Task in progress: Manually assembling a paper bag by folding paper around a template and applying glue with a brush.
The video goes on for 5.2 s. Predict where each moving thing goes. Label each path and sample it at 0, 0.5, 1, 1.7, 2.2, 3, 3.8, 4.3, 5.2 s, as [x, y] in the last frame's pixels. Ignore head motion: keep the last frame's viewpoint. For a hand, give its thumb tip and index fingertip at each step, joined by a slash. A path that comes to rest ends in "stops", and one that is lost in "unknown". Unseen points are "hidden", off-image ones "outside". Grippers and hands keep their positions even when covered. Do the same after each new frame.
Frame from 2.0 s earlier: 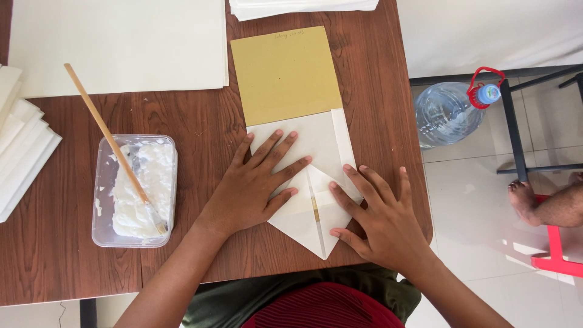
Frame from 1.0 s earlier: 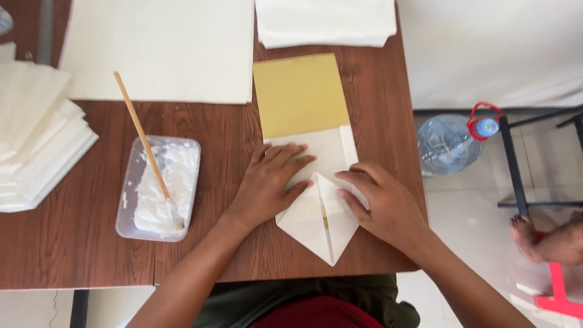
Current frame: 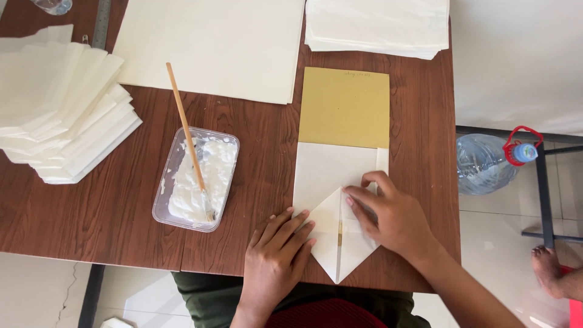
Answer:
wooden glue brush: [189, 141] [189, 141] [189, 141] [180, 118] [185, 130] [232, 135] [403, 149] [431, 147] [443, 157]
left hand: [313, 239]/[313, 225] [302, 240]/[300, 230] [296, 238]/[294, 226] [302, 244]/[295, 227] [301, 245]/[298, 232] [303, 246]/[304, 234] [306, 247]/[309, 233] [315, 242]/[320, 228] [316, 240]/[321, 227]
right hand: [351, 203]/[349, 194] [210, 134]/[223, 137] [204, 127]/[216, 134] [162, 130]/[178, 130] [172, 146]/[187, 141] [217, 142]/[228, 144] [428, 129]/[417, 137] [422, 147]/[412, 156] [425, 161]/[415, 165]

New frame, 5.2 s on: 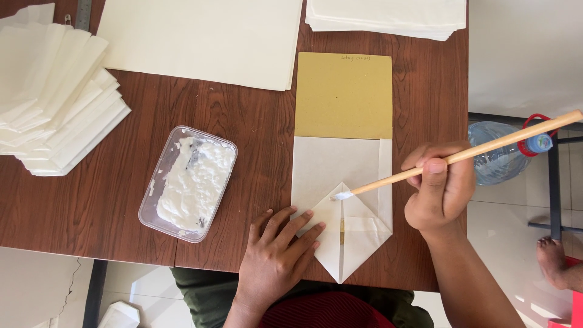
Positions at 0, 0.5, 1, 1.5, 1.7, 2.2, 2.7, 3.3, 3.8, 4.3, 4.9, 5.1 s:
wooden glue brush: [457, 157] [448, 155] [442, 154] [449, 155] [470, 162] [468, 154] [467, 166] [468, 166] [469, 144] [463, 147] [457, 150] [486, 158]
right hand: [437, 161]/[424, 164] [433, 158]/[419, 164] [429, 158]/[416, 163] [431, 159]/[421, 163] [450, 161]/[438, 166] [453, 155]/[436, 162] [449, 166]/[438, 170] [436, 170]/[426, 170] [456, 147]/[440, 155] [448, 150]/[433, 156] [438, 154]/[426, 157] [469, 158]/[454, 160]

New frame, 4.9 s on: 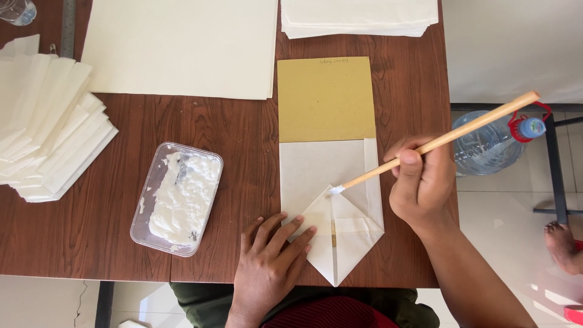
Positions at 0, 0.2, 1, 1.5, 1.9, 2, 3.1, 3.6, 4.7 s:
wooden glue brush: [432, 145] [460, 151] [434, 139] [428, 146] [437, 144] [453, 146] [458, 150] [463, 142] [422, 148]
right hand: [412, 150]/[404, 154] [442, 152]/[431, 155] [419, 146]/[408, 152] [411, 152]/[401, 155] [418, 149]/[409, 153] [427, 150]/[416, 153] [430, 156]/[422, 159] [442, 151]/[425, 155] [411, 153]/[396, 158]

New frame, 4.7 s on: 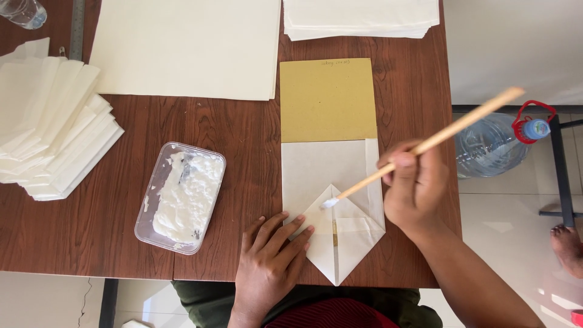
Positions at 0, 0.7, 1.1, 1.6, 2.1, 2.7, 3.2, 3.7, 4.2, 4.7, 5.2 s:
wooden glue brush: [422, 149] [321, 139] [171, 154] [179, 159] stops
folded white paper bag: [332, 207] [332, 207] [332, 207] [332, 207] [328, 217] [328, 218] [328, 218] [327, 219] [329, 222] [329, 230] [330, 231]
yellow cardboard template: [328, 100] [328, 100] [328, 100] [328, 100] [321, 111] [325, 111] [325, 111] [326, 112] [334, 115] [333, 124] [338, 125]
left hand: [305, 242]/[311, 230] [298, 251]/[301, 242] [295, 253]/[296, 244] [286, 250]/[290, 246] [305, 230]/[305, 217] [306, 226]/[308, 221] [301, 225]/[302, 223] [298, 226]/[302, 223] [298, 229]/[300, 233] [317, 283]/[302, 237] [309, 281]/[304, 240]
right hand: [411, 153]/[396, 158] [316, 134]/[316, 143] [148, 153]/[165, 160] [224, 133]/[261, 140] [358, 228]/[356, 218] [349, 224]/[351, 220] [355, 226]/[346, 230] [354, 235]/[346, 237] [355, 239]/[349, 238] [347, 252]/[343, 248] [348, 258]/[343, 253]

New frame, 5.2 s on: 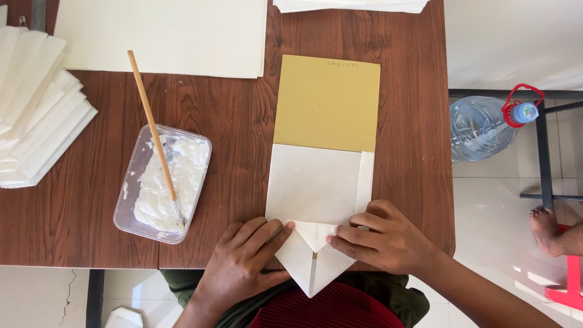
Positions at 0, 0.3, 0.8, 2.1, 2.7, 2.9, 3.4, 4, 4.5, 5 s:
wooden glue brush: [156, 139] [156, 139] [156, 139] [156, 139] [156, 139] [156, 139] [108, 118] [114, 141] [452, 11] [534, 201]
folded white paper bag: [318, 215] [318, 216] [318, 217] [321, 215] [323, 211] [323, 211] [323, 211] [323, 211] [335, 207] [334, 195]
yellow cardboard template: [327, 103] [329, 105] [333, 108] [323, 102] [299, 109] [299, 109] [299, 109] [299, 109] [315, 103] [340, 68]
left hand: [296, 266]/[291, 224] [298, 268]/[289, 226] [295, 268]/[288, 229] [302, 269]/[303, 221] [308, 286]/[300, 218] [308, 288]/[300, 219] [302, 286]/[291, 224] [292, 306]/[274, 246] [328, 140]/[277, 100] [329, 107]/[274, 32]
right hand: [336, 242]/[331, 237] [336, 245]/[332, 239] [340, 262]/[331, 252] [340, 300]/[331, 253] [265, 201]/[279, 201] [164, 118]/[197, 129] [59, 90]/[92, 106] [68, 171]/[96, 162] outside outside

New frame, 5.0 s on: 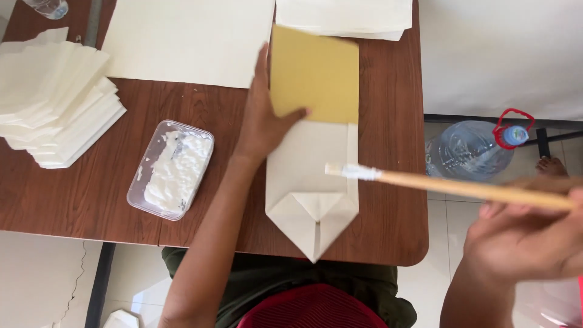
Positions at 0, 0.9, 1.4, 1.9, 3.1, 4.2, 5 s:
wooden glue brush: [478, 190] [409, 265] [409, 260] [418, 262] [408, 269] stops
folded white paper bag: [312, 187] [311, 148] stops
yellow cardboard template: [314, 77] [292, 59] stops
left hand: [308, 110]/[262, 47] [319, 172]/[324, 139] stops
right hand: [582, 204]/[551, 205] [439, 269]/[436, 267] [437, 260]/[435, 260] [448, 275]/[431, 260] [441, 281]/[432, 279] [432, 282]/[400, 284] [438, 270]/[416, 283]

